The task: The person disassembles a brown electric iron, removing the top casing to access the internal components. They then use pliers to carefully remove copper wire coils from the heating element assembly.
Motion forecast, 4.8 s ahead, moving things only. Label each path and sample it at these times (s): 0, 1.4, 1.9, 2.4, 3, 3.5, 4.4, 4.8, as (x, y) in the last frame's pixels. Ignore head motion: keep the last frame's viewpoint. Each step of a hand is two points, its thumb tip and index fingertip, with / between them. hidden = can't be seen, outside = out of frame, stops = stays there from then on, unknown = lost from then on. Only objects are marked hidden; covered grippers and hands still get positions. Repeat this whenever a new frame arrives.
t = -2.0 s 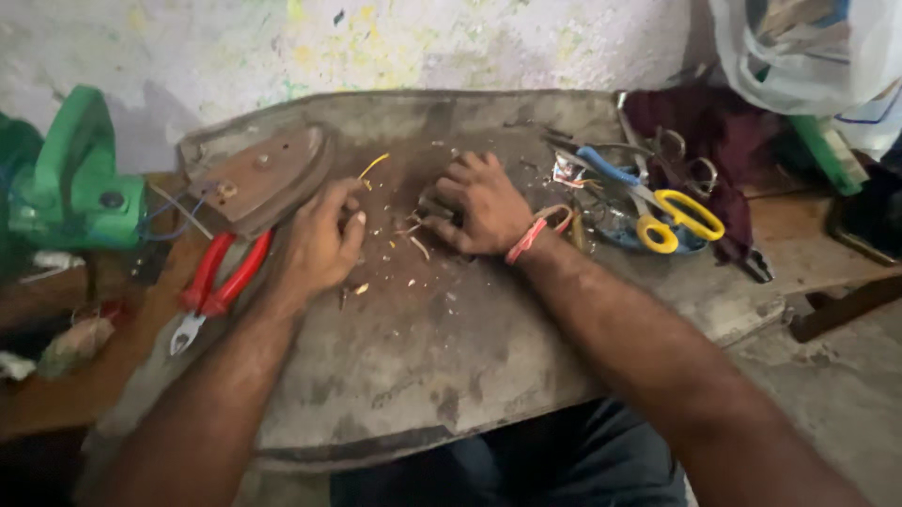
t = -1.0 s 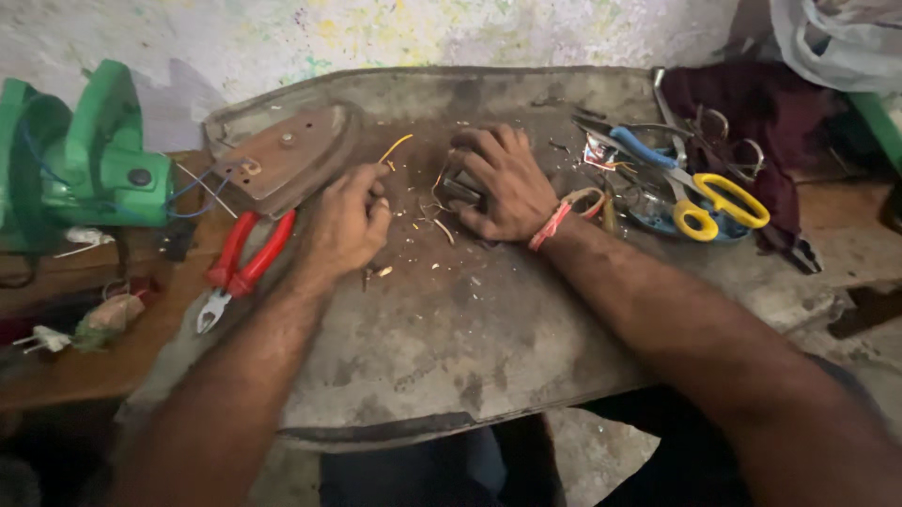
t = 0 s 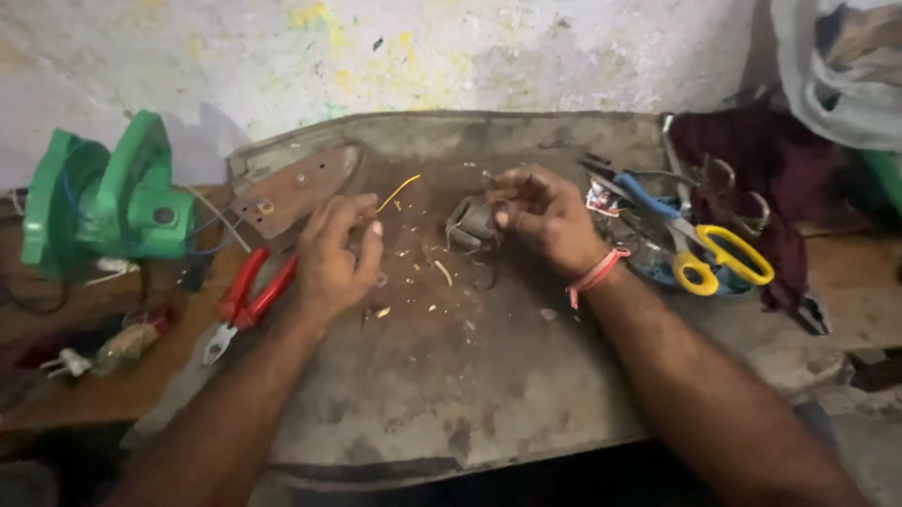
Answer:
curved metal core with copper coil: (474, 225) (450, 196) (431, 174) (457, 165) (471, 217) (472, 218) (470, 211) (466, 211)
left hand: (385, 231)/(382, 201) (434, 167)/(421, 161) (410, 170)/(407, 157) (443, 176)/(429, 140) (480, 205)/(475, 187) (480, 205)/(468, 185) (469, 198)/(449, 175) (462, 203)/(453, 185)
right hand: (498, 223)/(495, 191) (547, 155)/(552, 162) (571, 134)/(603, 104) (484, 199)/(506, 176) (496, 201)/(506, 184) (498, 199)/(511, 196) (505, 186)/(503, 165) (613, 189)/(640, 174)

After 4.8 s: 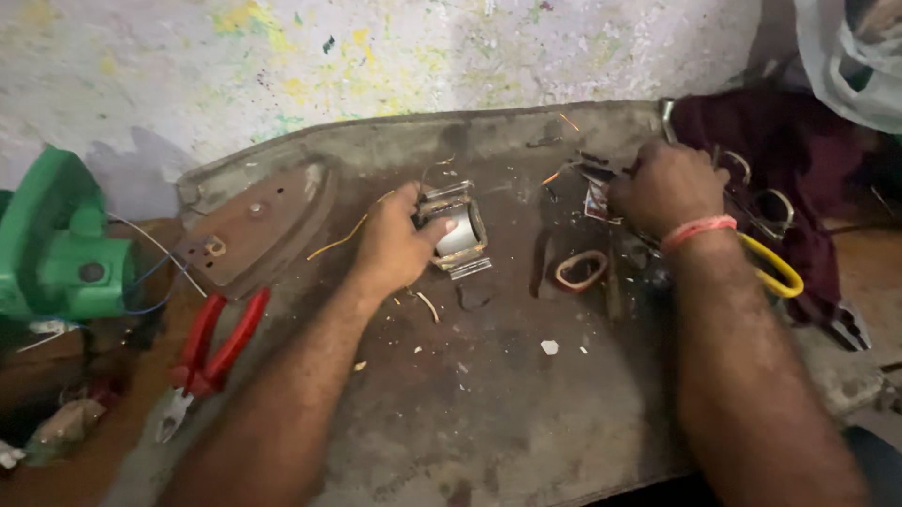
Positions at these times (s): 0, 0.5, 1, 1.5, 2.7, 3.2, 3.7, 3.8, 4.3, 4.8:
curved metal core with copper coil: (455, 231) (455, 232) (457, 232) (451, 220) (435, 203) (439, 200) stops
blue-handled long-nose pliers: (617, 172) (619, 175) (623, 147) (486, 303) (400, 253) (369, 245) (388, 247) (392, 248) (396, 258) (379, 253)
left hand: (450, 223)/(438, 203) (446, 224)/(438, 204) (451, 226)/(446, 201) (445, 216)/(440, 192) (424, 198)/(410, 174) (431, 197)/(407, 165) (428, 198)/(416, 168) (428, 198)/(414, 168) (423, 201)/(416, 175) (429, 197)/(412, 166)
right hand: (618, 190)/(646, 171) (625, 186)/(649, 171) (643, 117)/(626, 127) (517, 298)/(507, 302) (483, 229)/(469, 246) (496, 248)/(499, 224) (469, 276)/(490, 274) (465, 280)/(482, 283) (492, 242)/(469, 255) (502, 245)/(502, 220)

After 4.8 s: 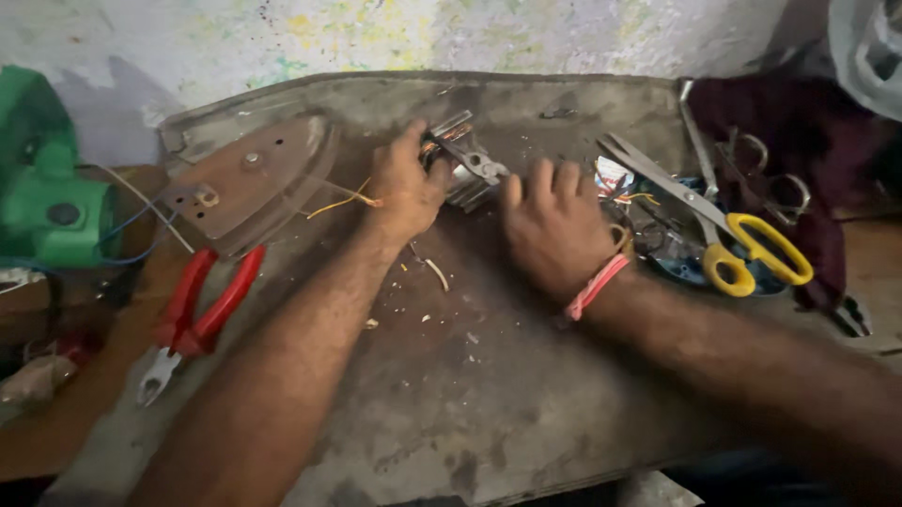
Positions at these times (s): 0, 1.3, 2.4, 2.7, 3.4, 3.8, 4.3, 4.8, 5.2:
blue-handled long-nose pliers: (495, 173) (492, 196) (496, 206) (515, 256) (644, 172) (611, 153) (668, 120) (553, 183) (536, 192)
left hand: (446, 159)/(429, 124) (444, 157)/(428, 118) (442, 146)/(444, 137) (441, 156)/(437, 146) (449, 160)/(432, 129) (453, 157)/(437, 119) (450, 156)/(427, 120) (449, 169)/(436, 104) (449, 162)/(433, 117)
right hand: (526, 214)/(529, 187) (490, 222)/(511, 231) (512, 237)/(517, 213) (535, 284)/(539, 264) (651, 197)/(660, 173) (609, 199)/(612, 179) (680, 173)/(695, 164) (591, 234)/(594, 190) (567, 232)/(583, 201)

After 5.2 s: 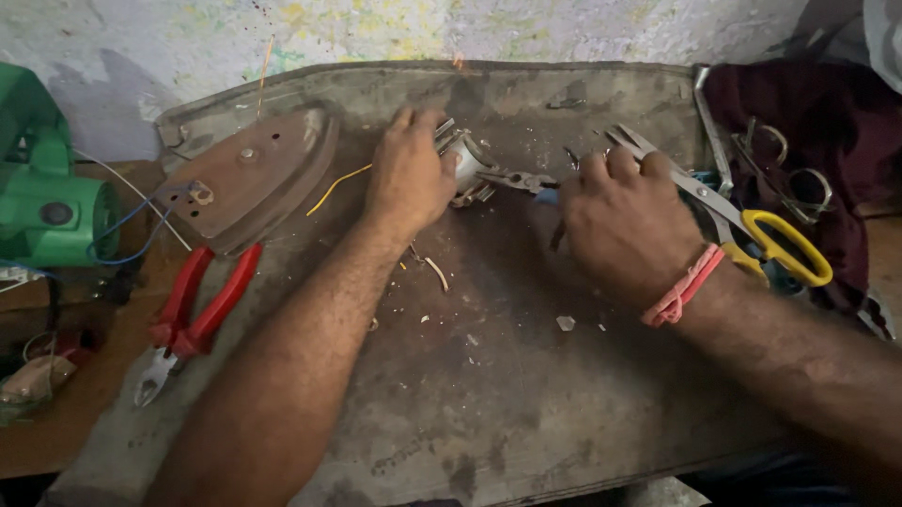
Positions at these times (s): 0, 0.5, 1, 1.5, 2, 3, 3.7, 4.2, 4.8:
curved metal core with copper coil: (462, 162) (466, 163) (469, 166) (473, 165) (470, 168) (480, 180) (489, 164) stops
blue-handled long-nose pliers: (541, 187) (548, 202) (550, 198) (550, 213) (546, 190) (567, 198) (581, 184) (554, 193) (545, 188)
left hand: (453, 156)/(436, 110) (454, 155)/(431, 117) (457, 149)/(441, 112) (459, 150)/(441, 115) (461, 151)/(438, 112) (478, 169)/(456, 137) (476, 170)/(460, 122) (475, 170)/(463, 143) (479, 171)/(465, 145)
right hand: (573, 229)/(590, 197) (548, 207)/(549, 238) (563, 237)/(595, 211) (557, 217)/(551, 243) (569, 233)/(588, 186) (584, 235)/(591, 202) (580, 226)/(602, 208) (576, 198)/(559, 227) (543, 225)/(539, 234)

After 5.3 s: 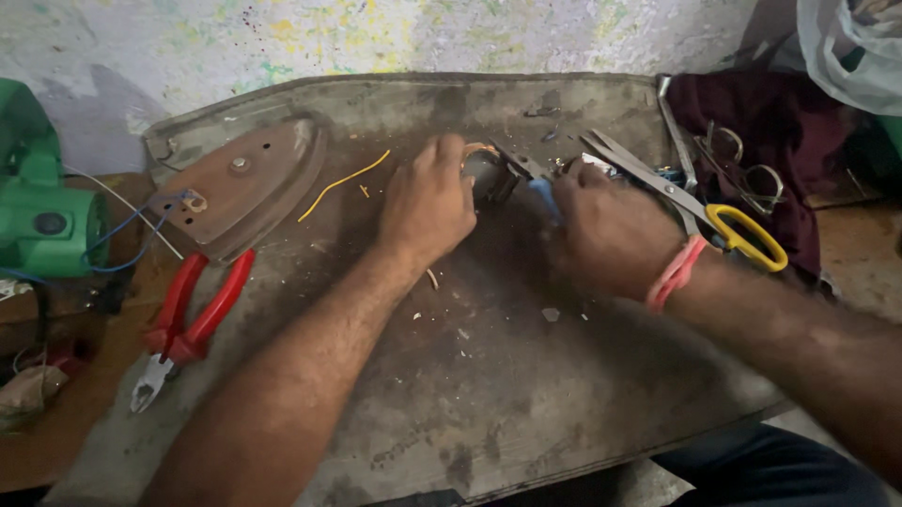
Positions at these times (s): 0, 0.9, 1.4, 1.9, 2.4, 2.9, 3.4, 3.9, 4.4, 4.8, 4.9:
curved metal core with copper coil: (485, 172) (479, 167) (479, 172) (480, 176) (485, 175) (479, 184) (488, 189) (485, 184) (492, 186) (491, 191) (494, 194)
blue-handled long-nose pliers: (538, 179) (604, 148) (724, 163) (599, 115) (514, 129) (509, 128) (517, 118) (509, 116) (518, 122) (519, 128) (520, 131)
left hand: (471, 179)/(460, 151) (469, 175)/(458, 146) (463, 178)/(454, 148) (464, 177)/(462, 147) (476, 190)/(471, 121) (467, 171)/(447, 101) (461, 179)/(458, 88) (455, 180)/(453, 146) (461, 173)/(463, 153) stops
right hand: (545, 233)/(557, 200) (616, 181)/(632, 172) (759, 215)/(783, 195) (591, 174)/(589, 161) (507, 175)/(506, 152) (509, 173)/(516, 154) (508, 168)/(525, 149) (506, 164)/(519, 151) (517, 166)/(518, 147) (518, 171)/(529, 156) (516, 171)/(525, 153)

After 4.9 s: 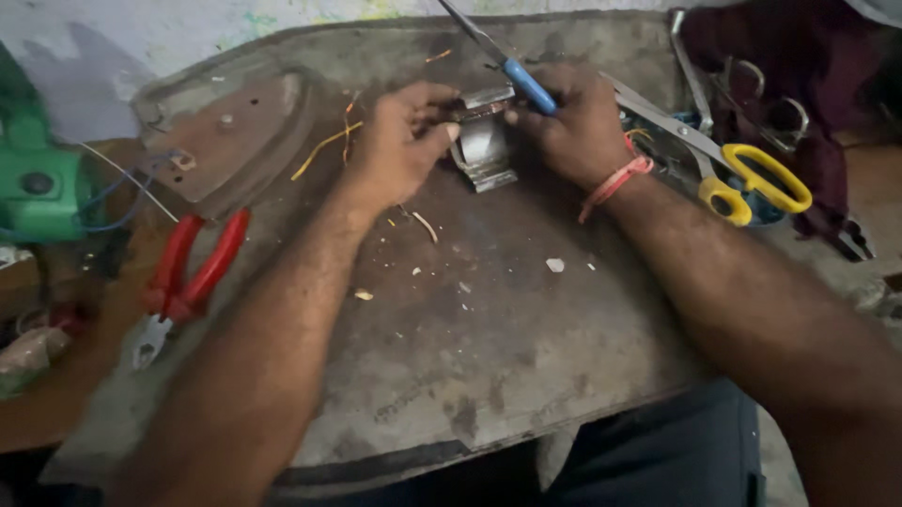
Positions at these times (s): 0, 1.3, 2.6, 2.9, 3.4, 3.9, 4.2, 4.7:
curved metal core with copper coil: (485, 139) (477, 132) (495, 109) (485, 112) (454, 111) (445, 108) stops
blue-handled long-nose pliers: (510, 68) (502, 102) (520, 83) (507, 81) (509, 81) (467, 131) stops
left hand: (453, 130)/(455, 97) (453, 124)/(456, 95) (504, 148)/(469, 68) (501, 128)/(481, 75) (434, 112)/(425, 69) (409, 80)/(411, 66) (402, 84)/(405, 65) (399, 88)/(406, 67)
right hand: (508, 113)/(517, 92) (492, 145)/(506, 136) (511, 127)/(499, 118) (514, 125)/(494, 120) (524, 114)/(495, 126) (494, 142)/(473, 172) stops

